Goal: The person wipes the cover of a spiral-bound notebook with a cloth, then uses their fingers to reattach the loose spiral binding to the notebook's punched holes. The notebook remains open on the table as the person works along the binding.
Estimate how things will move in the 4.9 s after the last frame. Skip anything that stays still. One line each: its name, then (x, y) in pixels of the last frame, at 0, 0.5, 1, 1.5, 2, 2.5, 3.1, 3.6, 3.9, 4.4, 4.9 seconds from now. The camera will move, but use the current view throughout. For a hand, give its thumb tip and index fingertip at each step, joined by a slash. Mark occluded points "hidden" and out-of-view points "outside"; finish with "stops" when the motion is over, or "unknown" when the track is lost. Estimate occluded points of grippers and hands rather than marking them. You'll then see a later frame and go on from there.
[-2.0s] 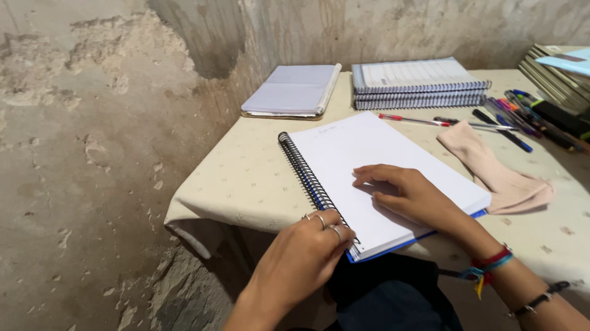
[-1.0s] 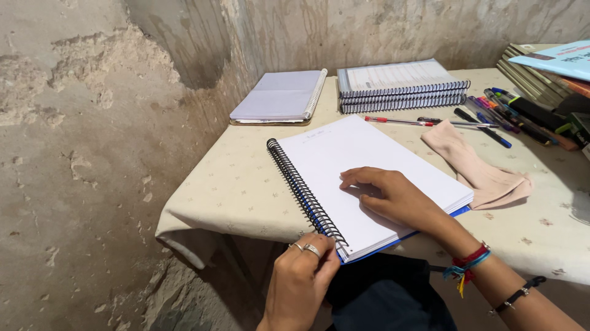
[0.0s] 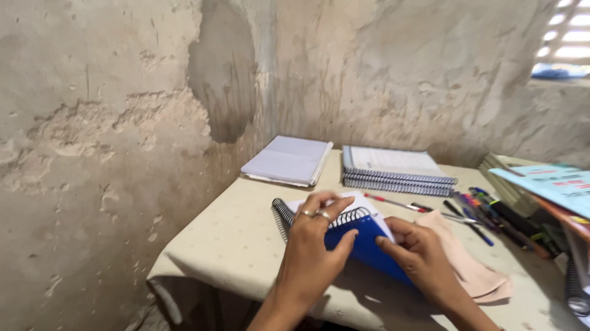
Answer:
open spiral notebook with blue cover: (348, 230) (356, 233) (357, 241) (346, 226) (360, 228) (345, 229) (339, 242) (339, 246) (343, 239) (339, 218) (352, 218)
left hand: (350, 232)/(348, 202) (355, 246)/(365, 242) (336, 299)/(342, 277) (372, 243)/(368, 221) (373, 201)/(379, 194) (372, 234)/(376, 211) (271, 287)/(272, 249) (294, 292)/(301, 259) (305, 291)/(311, 260) (357, 224)/(356, 192) (383, 224)/(385, 205)
right hand: (378, 241)/(370, 234) (372, 279)/(366, 258) (374, 316)/(364, 270) (404, 260)/(400, 246) (402, 232)/(391, 222) (408, 255)/(404, 235) (405, 273)/(403, 252) (370, 298)/(370, 247) (339, 309)/(325, 264) (382, 228)/(371, 228) (389, 238)/(377, 238)

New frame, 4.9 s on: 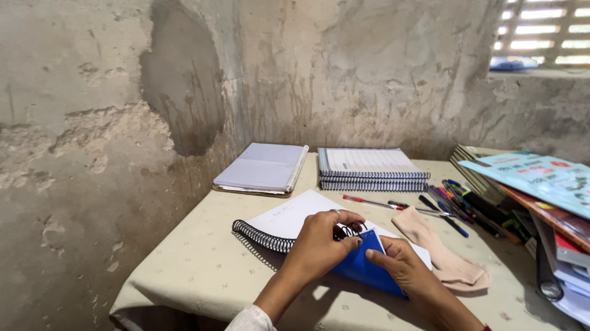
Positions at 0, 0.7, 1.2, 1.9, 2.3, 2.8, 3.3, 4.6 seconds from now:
open spiral notebook with blue cover: (327, 234) (314, 235) (314, 237) (313, 240) (313, 244) stops
left hand: (358, 240)/(359, 219) (369, 251)/(368, 227) (368, 250)/(368, 233) (364, 229)/(363, 230) (367, 232)/(368, 235) (369, 237)/(365, 235) (367, 241)/(371, 241) (360, 249)/(364, 250)
right hand: (366, 252)/(354, 253) (376, 257)/(384, 228) (379, 255)/(377, 233) (381, 256)/(378, 238) (380, 260)/(377, 240) (382, 262)/(380, 243) (381, 261)/(379, 247) (380, 265)/(376, 253)

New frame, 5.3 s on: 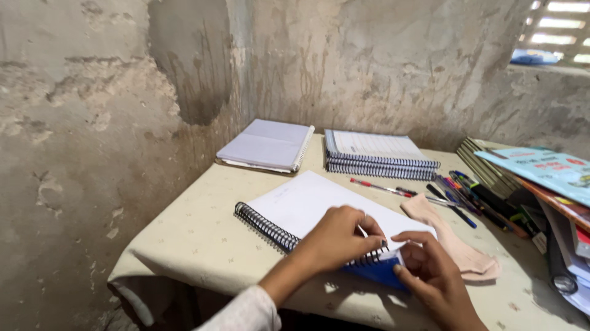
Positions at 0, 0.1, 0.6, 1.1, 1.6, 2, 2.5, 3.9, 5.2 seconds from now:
left hand: (383, 243)/(382, 238) (381, 240)/(378, 236) (379, 235)/(386, 241) (375, 242)/(387, 242) (372, 239)/(397, 224) (371, 241)/(393, 233) (388, 232)/(393, 231) (392, 248)/(392, 224) (385, 259)/(380, 245)
right hand: (398, 267)/(399, 243) (396, 266)/(397, 246) (396, 262)/(398, 249) (395, 264)/(397, 246) (396, 261)/(405, 253) (394, 261)/(402, 253) (402, 256)/(402, 239) (400, 256)/(400, 253) (399, 259)/(403, 256)

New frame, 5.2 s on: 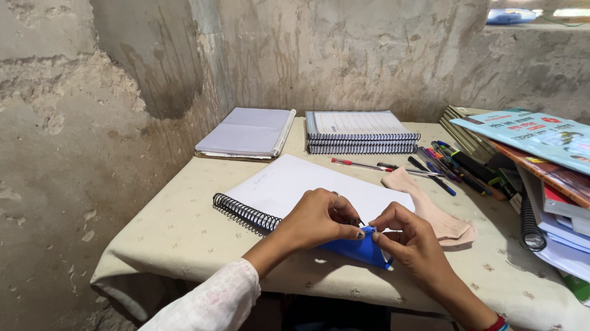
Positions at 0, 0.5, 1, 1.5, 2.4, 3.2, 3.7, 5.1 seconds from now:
open spiral notebook with blue cover: (312, 202) (308, 202) (311, 201) (309, 201) (314, 200) (312, 186) (324, 187) (335, 198)
left hand: (357, 236)/(354, 222) (354, 232)/(356, 225) (353, 234)/(358, 208) (358, 242)/(360, 230) (357, 246)/(362, 234) (369, 230)/(369, 216) (260, 228)/(257, 190) (250, 232)/(252, 219)
right hand: (374, 234)/(377, 231) (372, 236)/(374, 232) (375, 233)/(376, 229) (373, 238)/(373, 231) (370, 263)/(370, 227) (375, 245)/(371, 204) (391, 233)/(384, 198) (307, 239)/(295, 211)

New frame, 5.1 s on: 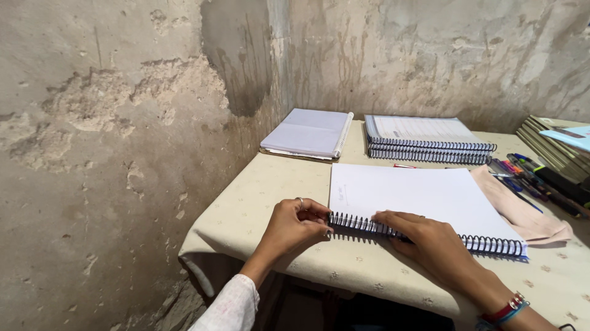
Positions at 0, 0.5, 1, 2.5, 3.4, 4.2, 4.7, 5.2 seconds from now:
open spiral notebook with blue cover: (417, 204) (420, 205) (421, 202) (423, 206) (425, 203) (428, 201) stops
left hand: (327, 228)/(328, 215) (329, 227)/(323, 222) (335, 228)/(334, 213) (325, 214)/(325, 230) (325, 213)/(332, 238) (334, 233)/(334, 215) (333, 229)/(330, 221) (334, 219)/(331, 229)
right hand: (385, 241)/(373, 213) (386, 240)/(379, 214) (388, 239)/(380, 215) (359, 243)/(333, 208) (354, 239)/(338, 217) (349, 237)/(342, 217) stops

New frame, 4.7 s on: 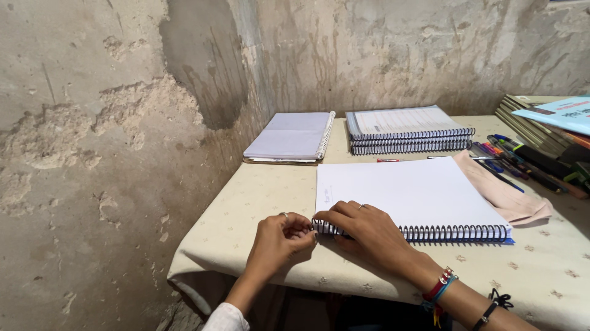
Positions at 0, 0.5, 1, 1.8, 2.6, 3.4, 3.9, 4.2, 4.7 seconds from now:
left hand: (314, 235)/(310, 227) (313, 225)/(313, 235) (311, 225)/(319, 219) (310, 223)/(310, 216) (303, 227)/(311, 218) (304, 222)/(307, 223) (318, 237)/(315, 216) (320, 239)/(323, 212) (317, 229)/(317, 215)
right hand: (330, 242)/(320, 220) (331, 241)/(321, 223) (329, 239)/(323, 223) (337, 238)/(313, 215) (338, 237)/(308, 211) (336, 237)/(312, 215) (336, 240)/(320, 215) (330, 240)/(326, 218) (336, 240)/(330, 221)

